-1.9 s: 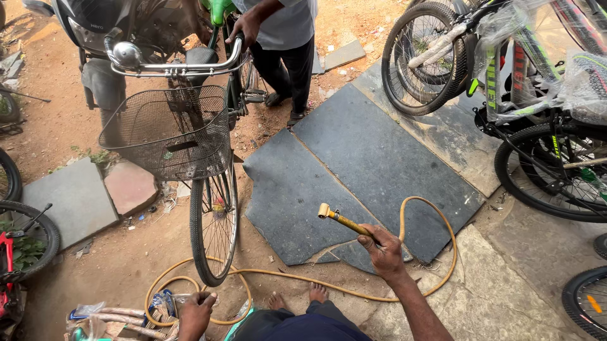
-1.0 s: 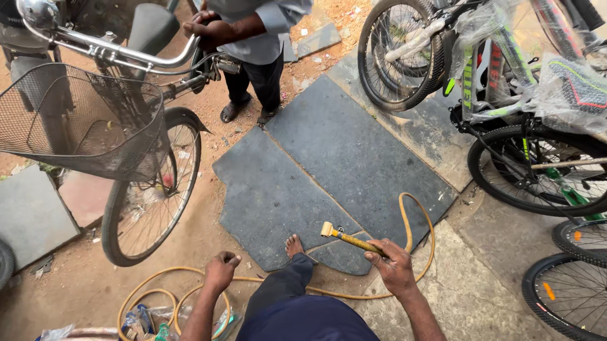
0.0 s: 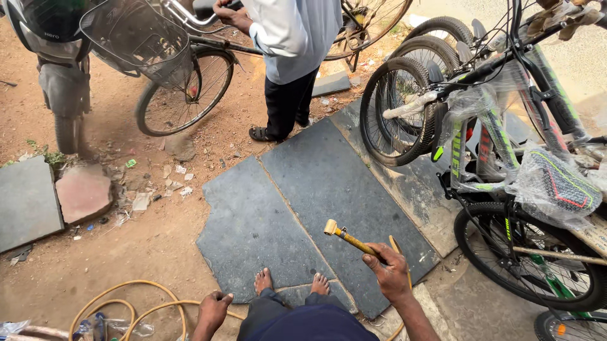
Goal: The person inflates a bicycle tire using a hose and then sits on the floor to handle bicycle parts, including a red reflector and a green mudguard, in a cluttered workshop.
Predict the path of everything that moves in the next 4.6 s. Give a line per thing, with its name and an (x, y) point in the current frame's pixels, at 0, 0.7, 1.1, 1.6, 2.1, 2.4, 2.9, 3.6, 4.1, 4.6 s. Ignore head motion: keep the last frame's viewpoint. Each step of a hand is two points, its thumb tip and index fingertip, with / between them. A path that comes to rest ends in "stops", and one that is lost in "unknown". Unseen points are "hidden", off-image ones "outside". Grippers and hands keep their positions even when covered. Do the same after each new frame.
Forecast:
yellow air hose with brass nozzle: (355, 242) (348, 234) (345, 253) (346, 251) (349, 250) (350, 251) (347, 254) (348, 260) (354, 263) (346, 271)
left hand: (237, 289)/(230, 295) (322, 205)/(330, 196) (335, 231)/(335, 228) (335, 230)/(335, 229) (339, 231)/(338, 230) (337, 231)/(338, 230) (334, 234)/(334, 233) (342, 240)/(341, 240) (352, 239)/(350, 239) (346, 251)/(346, 251)
right hand: (362, 256)/(364, 246) (355, 248)/(358, 239) (352, 263)/(353, 256) (351, 261)/(352, 253) (354, 259)/(355, 255) (353, 259)/(354, 254) (351, 262)/(351, 256) (344, 269)/(346, 257) (350, 272)/(352, 262) (340, 275)/(343, 267)

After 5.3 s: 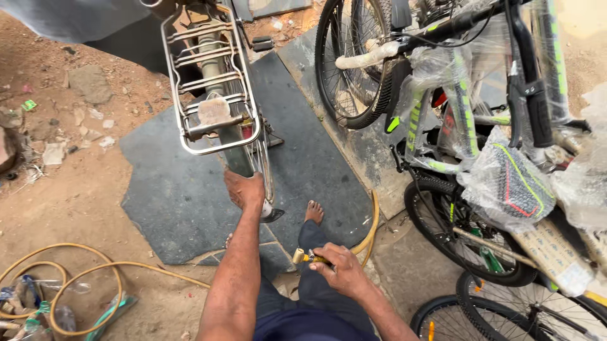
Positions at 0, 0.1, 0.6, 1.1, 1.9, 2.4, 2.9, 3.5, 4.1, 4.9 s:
yellow air hose with brass nozzle: (318, 259) (331, 249) (326, 190) (337, 180) (322, 171) (320, 173) (315, 174) (325, 169) (314, 169) (313, 169)
left hand: (257, 168)/(228, 164) (258, 166)/(228, 163) (258, 167)/(234, 168) (222, 171)/(225, 176) (238, 268)/(243, 272) (240, 229)/(245, 234) (242, 202)/(247, 206) (246, 199)/(252, 203) (244, 190)/(250, 196) (245, 193)/(252, 199)
right hand: (311, 266)/(315, 251) (325, 256)/(329, 242) (321, 194)/(320, 176) (294, 188)/(292, 173) (281, 185)/(275, 171) (277, 184)/(274, 173) (269, 188)/(266, 178) (274, 187)/(273, 183) (268, 182)/(273, 179) (272, 184)/(271, 174)

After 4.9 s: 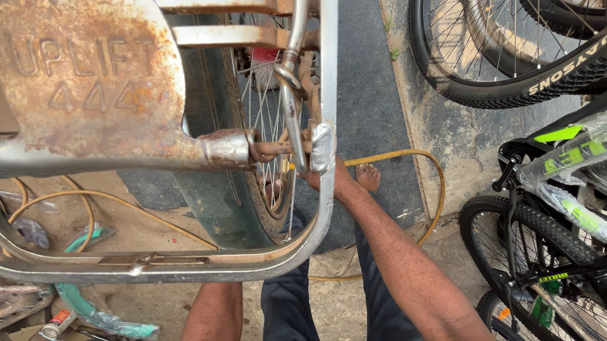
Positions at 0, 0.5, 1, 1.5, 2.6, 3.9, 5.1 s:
yellow air hose with brass nozzle: (363, 161) (359, 163) (356, 165) (352, 165) (351, 163) (333, 167) (331, 170)
left hand: (247, 176)/(256, 184) (252, 177)/(261, 185) (268, 144)/(277, 156) (269, 152)/(278, 164) (268, 145)/(280, 160) (273, 146)/(285, 158) (276, 155)/(287, 163)
right hand: (292, 169)/(294, 151) (285, 175)/(282, 157) (282, 174)/(291, 170) (278, 175)/(285, 166) (281, 177)/(277, 159) (264, 198)/(244, 167) (260, 209)/(244, 179)

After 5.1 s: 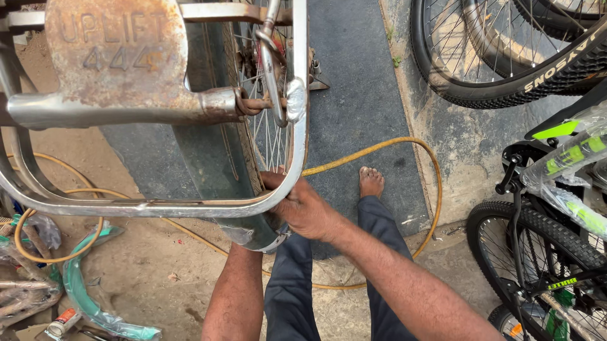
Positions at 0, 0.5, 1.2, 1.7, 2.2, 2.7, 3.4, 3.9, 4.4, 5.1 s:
yellow air hose with brass nozzle: (330, 166) (356, 156) (386, 202) (389, 193) (385, 190) (383, 193) (388, 197) (387, 198) (389, 202) (411, 220)
left hand: (279, 155)/(290, 162) (276, 155)/(287, 161) (275, 149)/(286, 153) (266, 156)/(276, 158) (264, 157)/(274, 159) (268, 159)/(278, 160) (284, 160)/(297, 159) (270, 154)/(288, 153) (273, 159)/(282, 157) (271, 171)/(276, 163)
right hand: (261, 201)/(247, 174) (297, 169)/(292, 159) (312, 204)/(314, 189) (313, 191)/(316, 174) (307, 176)/(311, 161) (306, 180)/(311, 164) (308, 180)/(314, 163) (304, 178)/(311, 160) (304, 179)/(310, 161) (334, 204)/(337, 184)

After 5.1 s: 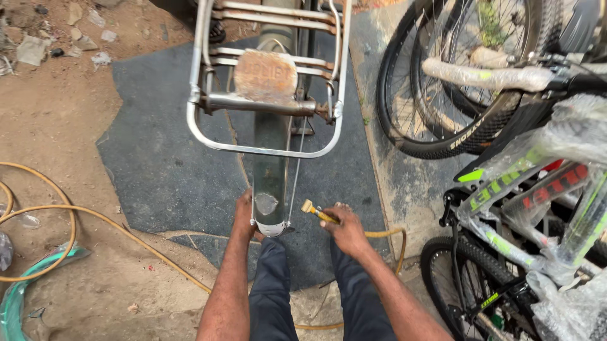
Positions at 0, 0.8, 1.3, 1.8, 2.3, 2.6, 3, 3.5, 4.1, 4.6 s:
yellow air hose with brass nozzle: (377, 234) (87, 329) outside outside outside outside outside outside outside outside
left hand: (266, 189)/(270, 184) (168, 311)/(166, 302) outside outside outside outside outside outside outside outside
right hand: (317, 219)/(319, 204) (153, 224)/(165, 216) outside outside outside outside outside outside outside outside

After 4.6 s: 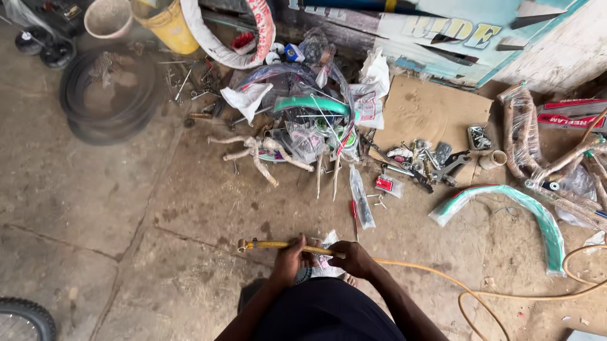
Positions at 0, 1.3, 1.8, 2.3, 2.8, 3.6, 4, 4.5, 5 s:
yellow air hose with brass nozzle: (321, 251) (343, 201) (341, 193) stops
bubble-wrapped part with pink markings: (327, 258) (315, 233) (312, 252) (337, 163) (331, 140) stops
blue plastic spool: (303, 273) (303, 273) (303, 273) (303, 273) (292, 274) (366, 169) (360, 171) stops
left hand: (303, 234)/(318, 243) (264, 220)/(278, 228) (294, 261)/(294, 264) (290, 261)/(290, 266) (290, 254)/(290, 257) (291, 255)/(291, 258) (298, 242)/(298, 244) (262, 213)/(266, 217) (234, 165)/(237, 168)
right hand: (329, 262)/(330, 253) (323, 249)/(334, 245) (312, 275)/(323, 267) (358, 215)/(371, 209) (294, 287)/(297, 284) (376, 199)/(376, 198) (314, 236)/(315, 235) (285, 189)/(282, 189) (239, 153)/(234, 156)

